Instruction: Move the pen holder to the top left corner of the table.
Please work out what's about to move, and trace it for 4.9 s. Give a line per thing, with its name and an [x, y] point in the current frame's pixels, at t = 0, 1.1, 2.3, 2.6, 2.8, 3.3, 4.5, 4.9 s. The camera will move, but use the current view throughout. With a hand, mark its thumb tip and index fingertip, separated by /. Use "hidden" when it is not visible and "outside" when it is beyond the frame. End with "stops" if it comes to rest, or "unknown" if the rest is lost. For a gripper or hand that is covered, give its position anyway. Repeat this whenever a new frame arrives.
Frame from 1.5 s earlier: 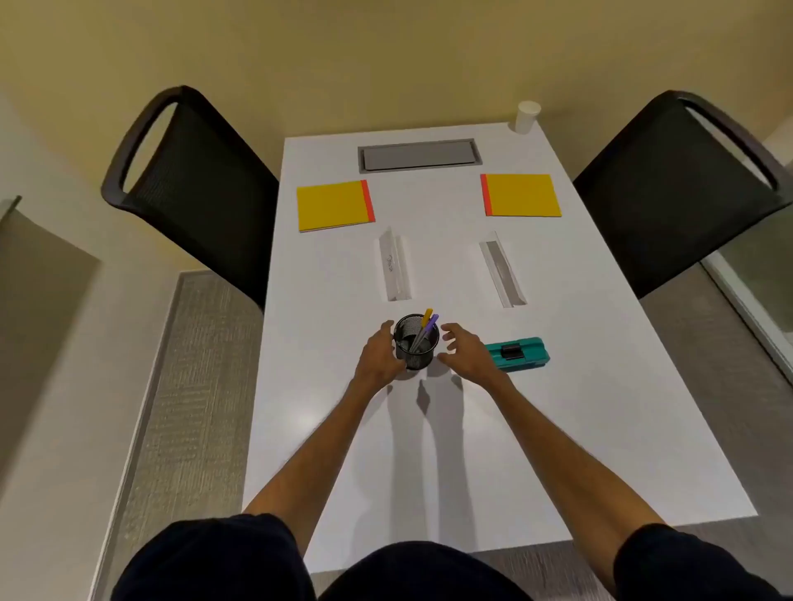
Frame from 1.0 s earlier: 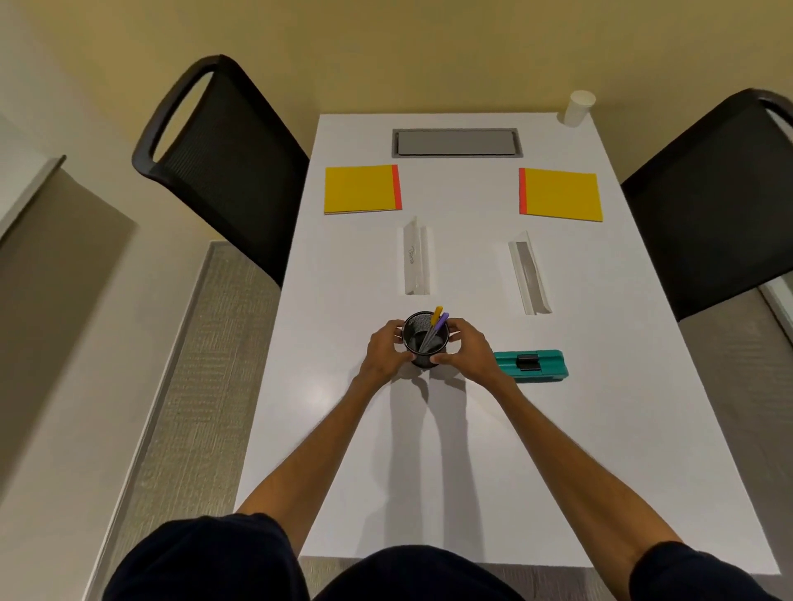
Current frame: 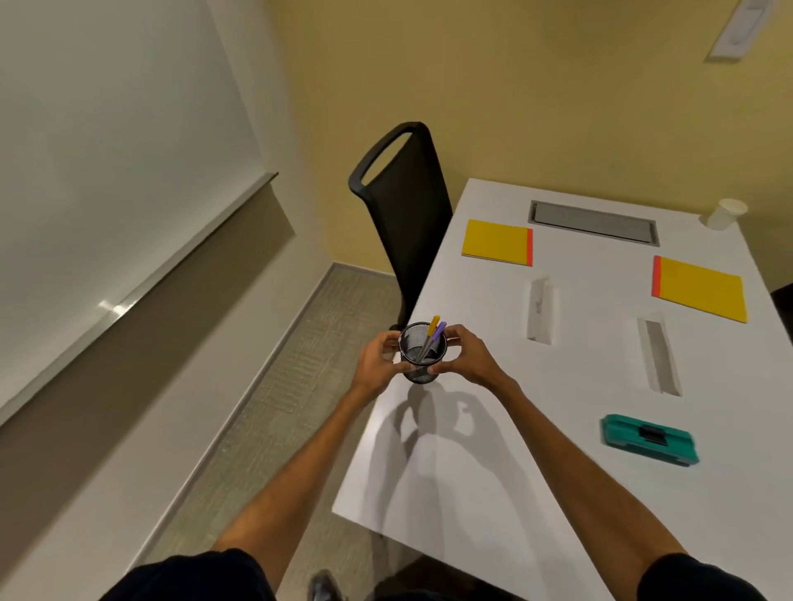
black mesh pen holder with pens: [423, 351] [332, 267] [456, 189] [468, 187] [472, 183] [489, 169] [494, 177] [492, 178]
left hand: [413, 370]/[401, 340] [314, 274]/[316, 253] [449, 170]/[453, 173] [458, 168]/[463, 170] [459, 168]/[464, 168] [476, 156]/[481, 157] [482, 164]/[487, 163] [480, 165]/[483, 165]
right hand: [430, 373]/[442, 339] [326, 277]/[351, 255] [441, 190]/[471, 183] [454, 187]/[485, 180] [455, 185]/[486, 176] [474, 165]/[504, 160] [483, 174]/[507, 172] [481, 175]/[510, 171]

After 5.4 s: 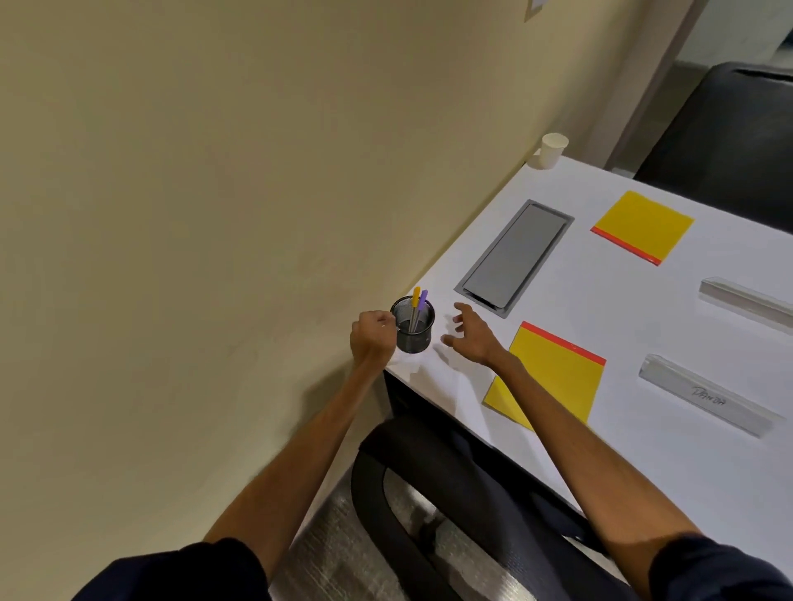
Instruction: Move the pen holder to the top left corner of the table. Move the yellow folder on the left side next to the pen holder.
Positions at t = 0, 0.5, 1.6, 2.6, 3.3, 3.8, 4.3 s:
left hand: [387, 320]/[394, 323] [518, 332]/[498, 317] outside outside [713, 399]/[679, 388] [599, 384]/[571, 374] [550, 396]/[507, 379]
right hand: [441, 339]/[457, 306] [553, 345]/[570, 328] outside outside [773, 388]/[756, 372] [674, 385]/[662, 369] [603, 377]/[604, 358]

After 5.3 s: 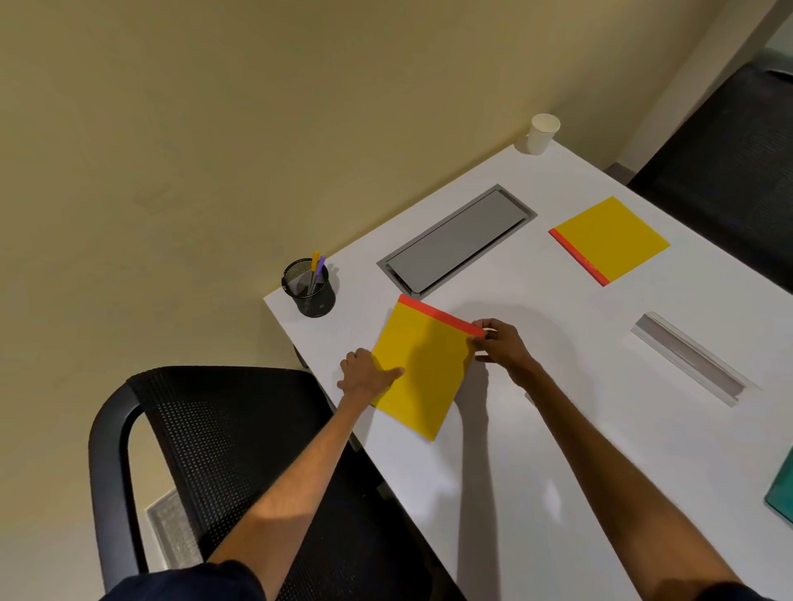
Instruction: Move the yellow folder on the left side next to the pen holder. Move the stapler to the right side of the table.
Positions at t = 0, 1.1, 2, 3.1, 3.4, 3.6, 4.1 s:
yellow folder with red spine: [421, 366] [401, 298] [387, 288] [381, 283] stops
left hand: [404, 368]/[365, 356] [369, 321]/[373, 319] [377, 327]/[369, 317] [382, 320]/[351, 301] [391, 313]/[370, 303] [407, 316]/[395, 312] [508, 395]/[488, 381]
right hand: [472, 343]/[472, 331] [440, 317]/[449, 298] [422, 291]/[430, 269] [412, 292]/[421, 269] [424, 287]/[436, 270] [456, 304]/[468, 283] [584, 398]/[595, 373]

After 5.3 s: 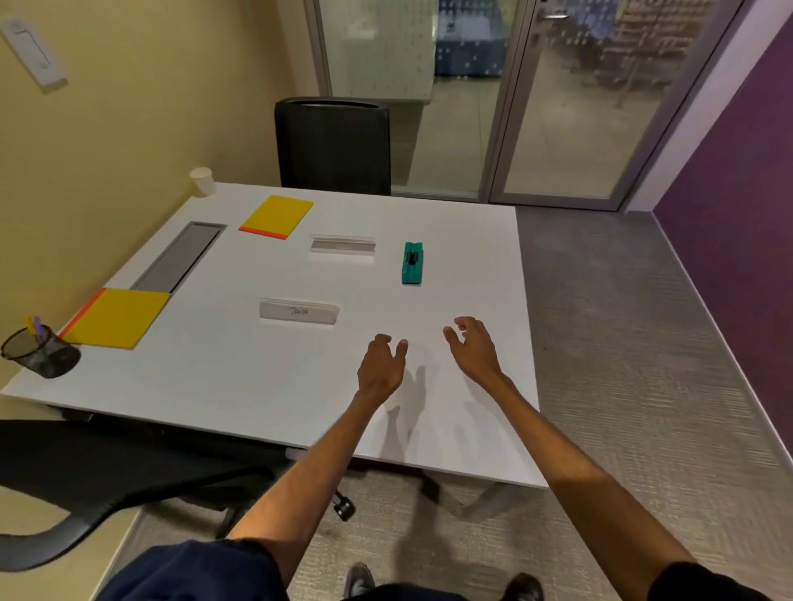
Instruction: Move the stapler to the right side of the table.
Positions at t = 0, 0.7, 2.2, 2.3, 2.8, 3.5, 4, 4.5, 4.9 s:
teal stapler: [413, 263] [413, 263] [413, 263] [413, 263] [410, 263] [408, 259] [440, 201] [472, 146] [467, 129]
left hand: [402, 341]/[389, 340] [543, 333]/[523, 333] [448, 248]/[430, 251] [442, 250]/[423, 253] [427, 257]/[397, 256] [422, 252]/[403, 250] [455, 192]/[435, 191] [489, 137]/[474, 134] [480, 120]/[464, 116]
right hand: [448, 329]/[456, 322] [597, 322]/[594, 316] [461, 219]/[451, 217] [453, 221]/[441, 218] [424, 241]/[403, 234] [422, 239]/[406, 236] [461, 185]/[444, 177] [493, 135]/[479, 126] [484, 120]/[473, 111]

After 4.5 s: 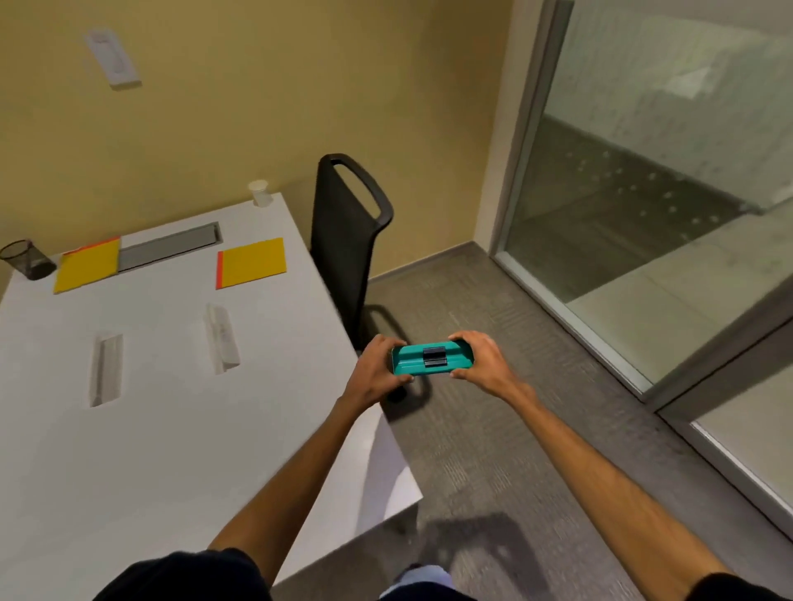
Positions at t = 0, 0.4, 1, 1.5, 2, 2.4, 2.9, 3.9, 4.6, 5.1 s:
teal stapler: [431, 358] [499, 321] [503, 242] [471, 191] [427, 154] [390, 144] [339, 140] [234, 167] [192, 197] [167, 212]
left hand: [417, 377]/[406, 350] [488, 332]/[475, 306] [495, 244]/[483, 227] [471, 193]/[455, 181] [428, 156]/[412, 147] [391, 144]/[375, 138] [340, 136]/[323, 135] [245, 168]/[221, 168] [193, 199]/[171, 203] [179, 212]/[162, 224]
right hand: [452, 376]/[453, 342] [518, 333]/[520, 306] [524, 248]/[520, 228] [491, 192]/[481, 177] [444, 152]/[433, 139] [404, 141]/[393, 132] [353, 136]/[340, 130] [248, 158]/[227, 153] [209, 189]/[194, 188] [180, 209]/[175, 203]

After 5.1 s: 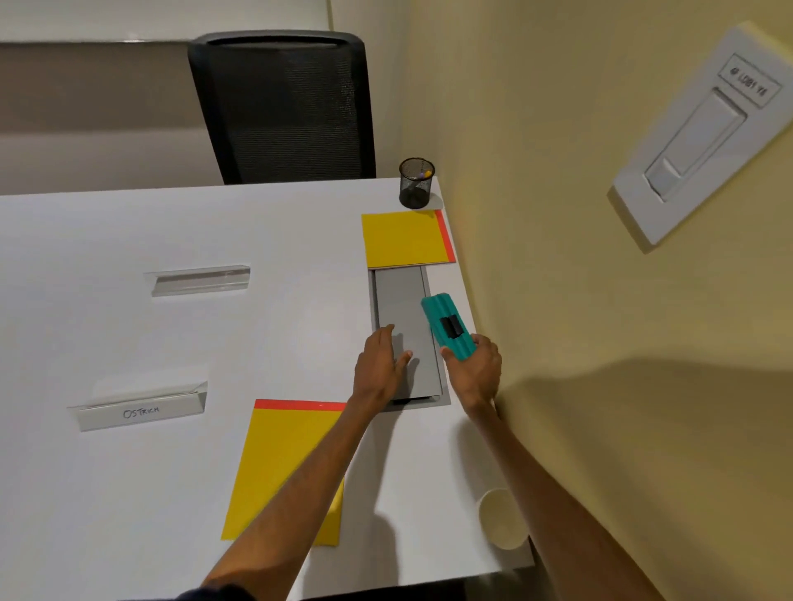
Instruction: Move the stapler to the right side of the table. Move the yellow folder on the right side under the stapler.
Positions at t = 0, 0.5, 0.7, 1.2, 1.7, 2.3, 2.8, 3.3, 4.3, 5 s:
yellow folder with red spine: [286, 468] [286, 468] [286, 468] [286, 468] [286, 468] [295, 471] [296, 477] [306, 441] [365, 424] [398, 410]
left hand: [410, 349]/[390, 324] [424, 357]/[394, 329] [422, 360]/[393, 335] [390, 367]/[380, 342] [297, 415]/[291, 392] [265, 500]/[236, 487] [257, 504]/[223, 494] [253, 466]/[247, 438] [305, 417]/[304, 396] [346, 456]/[346, 441]
right hand: [442, 349]/[472, 339] [443, 334]/[471, 332] [441, 338]/[470, 335] [432, 351]/[467, 334] [373, 393]/[388, 380] [325, 469]/[346, 451] [333, 475]/[344, 472] [353, 452]/[360, 452] [432, 414]/[435, 401] [461, 417]/[465, 407]

